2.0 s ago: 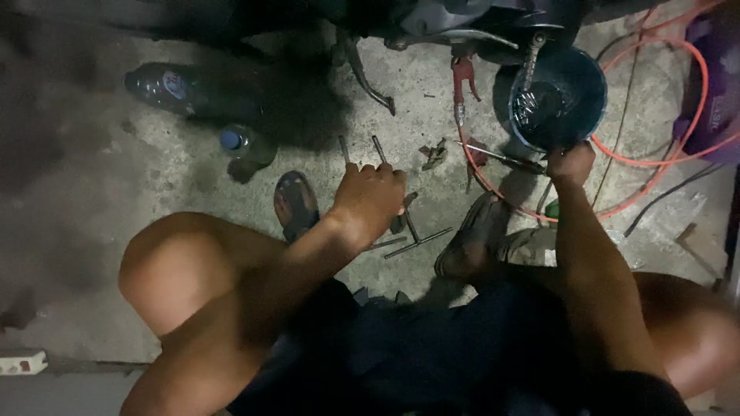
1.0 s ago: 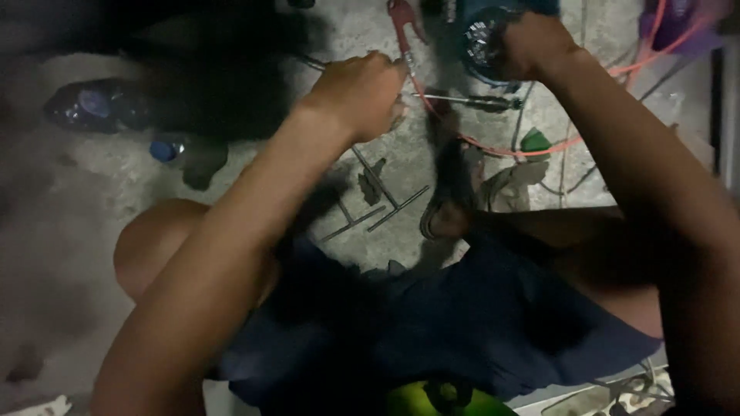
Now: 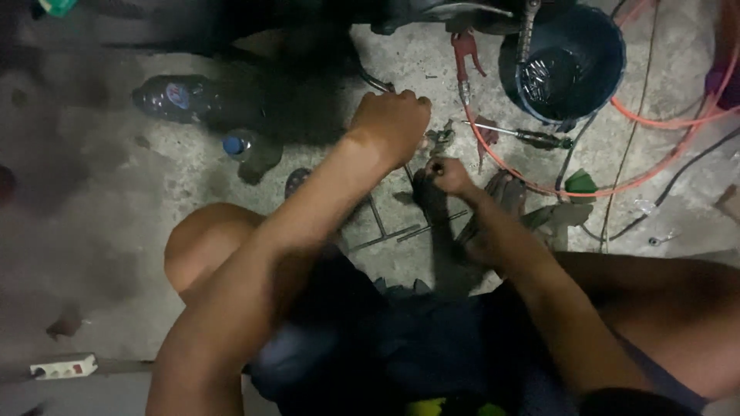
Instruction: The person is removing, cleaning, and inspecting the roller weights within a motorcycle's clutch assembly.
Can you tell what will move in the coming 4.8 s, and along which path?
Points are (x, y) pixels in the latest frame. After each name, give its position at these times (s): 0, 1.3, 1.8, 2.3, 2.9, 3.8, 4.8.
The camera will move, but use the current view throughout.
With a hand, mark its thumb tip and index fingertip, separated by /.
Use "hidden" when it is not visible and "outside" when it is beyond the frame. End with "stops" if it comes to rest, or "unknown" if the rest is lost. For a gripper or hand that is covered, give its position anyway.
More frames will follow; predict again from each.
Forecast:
gray sandpaper scrap: (423, 185) (473, 106) (468, 94) (478, 91) (490, 86) (498, 69) (484, 65)
left hand: (405, 125)/(412, 115) (452, 122)/(440, 121) (454, 126)/(441, 120) (453, 125)/(444, 124) (450, 126)/(442, 122) (453, 127)/(447, 121) (457, 116)/(451, 118)
right hand: (431, 173)/(427, 170) (523, 128)/(535, 106) (519, 130)/(522, 132) (536, 120)/(541, 127) (528, 114)/(527, 120) (530, 113)/(530, 120) (547, 109)/(547, 116)

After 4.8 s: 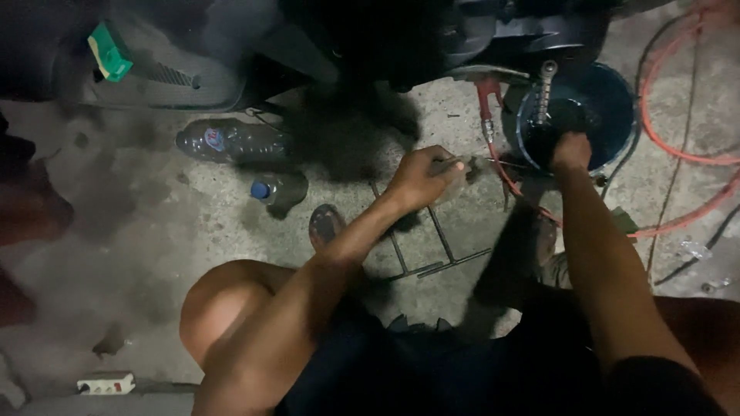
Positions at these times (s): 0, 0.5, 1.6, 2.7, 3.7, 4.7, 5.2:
gray sandpaper scrap: (449, 169) (448, 167) (482, 156) (485, 173) (477, 167) stops
small metal dowel sleeve: hidden hidden (516, 155) (503, 181) (512, 147) (484, 170) (481, 162)
left hand: (457, 166)/(453, 166) (458, 165)/(454, 164) (456, 154)/(475, 125) (466, 167)/(479, 167) (475, 175)/(475, 160) (442, 166)/(462, 146) (465, 160)/(470, 145)
right hand: (565, 142)/(565, 149) (554, 140)/(558, 129) (528, 150)/(525, 137) (509, 178)/(510, 174) (531, 147)/(522, 138) (498, 173)/(491, 157) (485, 160)/(478, 124)

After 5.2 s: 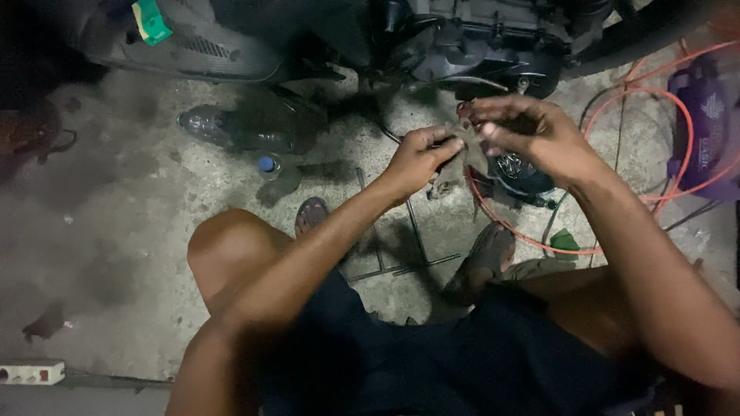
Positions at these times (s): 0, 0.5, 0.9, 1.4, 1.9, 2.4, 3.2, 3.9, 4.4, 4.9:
gray sandpaper scrap: (468, 147) (458, 140) (465, 155) (468, 161) (462, 160) (466, 161) (467, 149) (466, 156) (465, 165) (469, 163)
left hand: (462, 142)/(464, 135) (464, 134)/(470, 138) (470, 144)/(463, 142) (467, 149)/(467, 162) (460, 140)/(468, 142) (469, 148)/(471, 146) (459, 134)/(463, 143) (465, 143)/(467, 143) (465, 139)/(471, 143) (466, 132)/(475, 155)
right hand: (483, 131)/(478, 104) (474, 144)/(476, 119) (477, 141)/(480, 128) (477, 147)/(482, 136) (477, 146)/(476, 127) (478, 133)/(474, 133) (470, 137)/(478, 155) (476, 136)/(478, 152) (483, 127)/(489, 169) (483, 131)/(486, 133)

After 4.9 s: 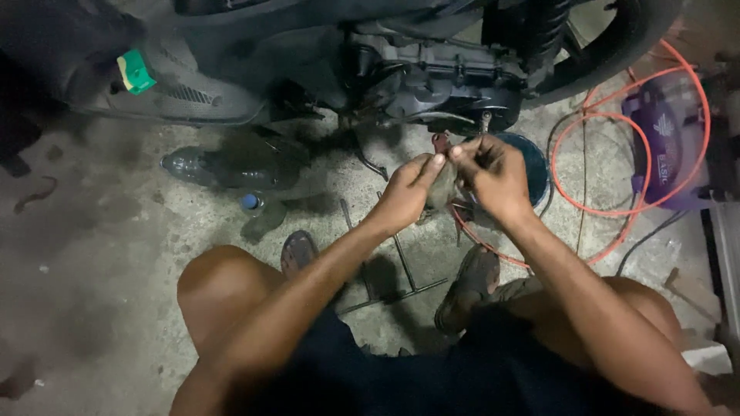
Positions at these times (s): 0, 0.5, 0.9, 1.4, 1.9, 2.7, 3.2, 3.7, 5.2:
gray sandpaper scrap: (443, 185) (435, 180) (446, 180) (441, 178) (439, 179) (441, 166) (443, 171) (443, 165) (442, 158)
left hand: (438, 157)/(448, 178) (438, 157)/(445, 180) (444, 165)/(449, 180) (443, 150)/(443, 172) (447, 156)/(447, 179) (433, 149)/(451, 144) (435, 151)/(449, 162) (452, 174)/(451, 155) (440, 151)/(447, 159)
right hand: (454, 154)/(458, 157) (463, 146)/(459, 161) (463, 152)/(464, 162) (464, 149)/(466, 154) (464, 151)/(467, 153) (465, 148)/(465, 147) (467, 146)/(470, 143) (462, 149)/(467, 150) (464, 156)/(463, 145)

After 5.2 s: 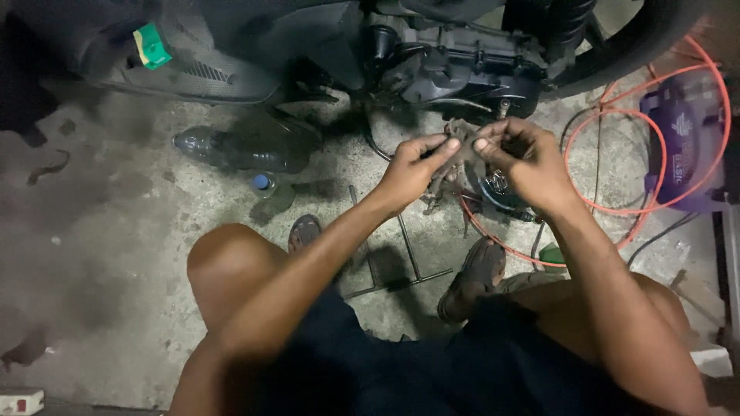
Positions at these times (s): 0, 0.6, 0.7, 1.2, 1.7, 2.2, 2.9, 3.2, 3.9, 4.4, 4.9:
gray sandpaper scrap: (458, 148) (460, 165) (456, 154) (449, 170) (442, 163) (434, 160) (444, 157) (454, 174) (454, 213) (449, 210) (447, 208)
small metal dowel sleeve: (472, 141) (473, 142) (480, 134) (480, 150) (472, 155) (458, 134) (462, 129) (497, 96) hidden hidden hidden
left hand: (456, 141)/(462, 149) (445, 139)/(454, 152) (444, 139)/(451, 154) (458, 153)/(452, 156) (466, 157)/(463, 155) (466, 135)/(455, 139) (453, 131)/(453, 146) (464, 175)/(460, 175) (450, 221)/(436, 221) (443, 221)/(436, 222) (443, 221)/(433, 223)
right hand: (481, 147)/(481, 136) (502, 127)/(498, 121) (505, 123)/(500, 119) (489, 129)/(488, 143) (474, 141)/(474, 147) (468, 156)/(471, 154) (467, 149)/(474, 147) (497, 106)/(505, 110) (490, 75)/(503, 86) (489, 67)/(507, 87) (498, 68)/(516, 74)

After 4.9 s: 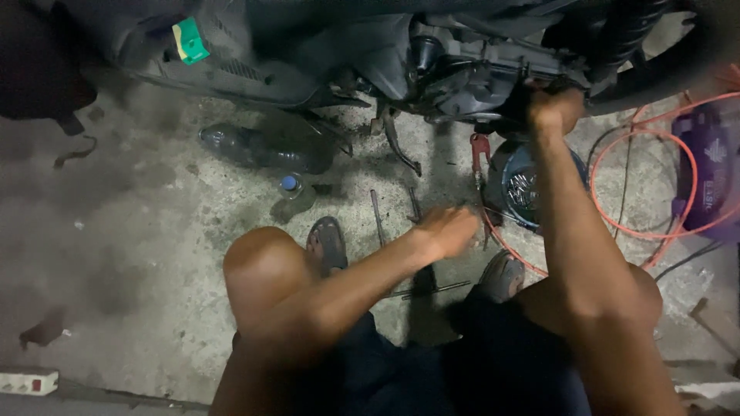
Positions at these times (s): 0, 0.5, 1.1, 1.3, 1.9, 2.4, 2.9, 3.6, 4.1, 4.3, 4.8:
left hand: (470, 239)/(459, 239) (467, 237)/(457, 240) (466, 243)/(458, 238) (465, 241)/(458, 233) (459, 241)/(453, 235) stops
right hand: (534, 87)/(552, 96) (564, 102)/(567, 81) (548, 99)/(540, 75) (537, 108)/(539, 94) (526, 105)/(537, 101) (536, 102)/(548, 99) (529, 106)/(547, 105) (534, 104)/(550, 97) (512, 105)/(539, 104) (522, 108)/(544, 108) (520, 103)/(550, 94)

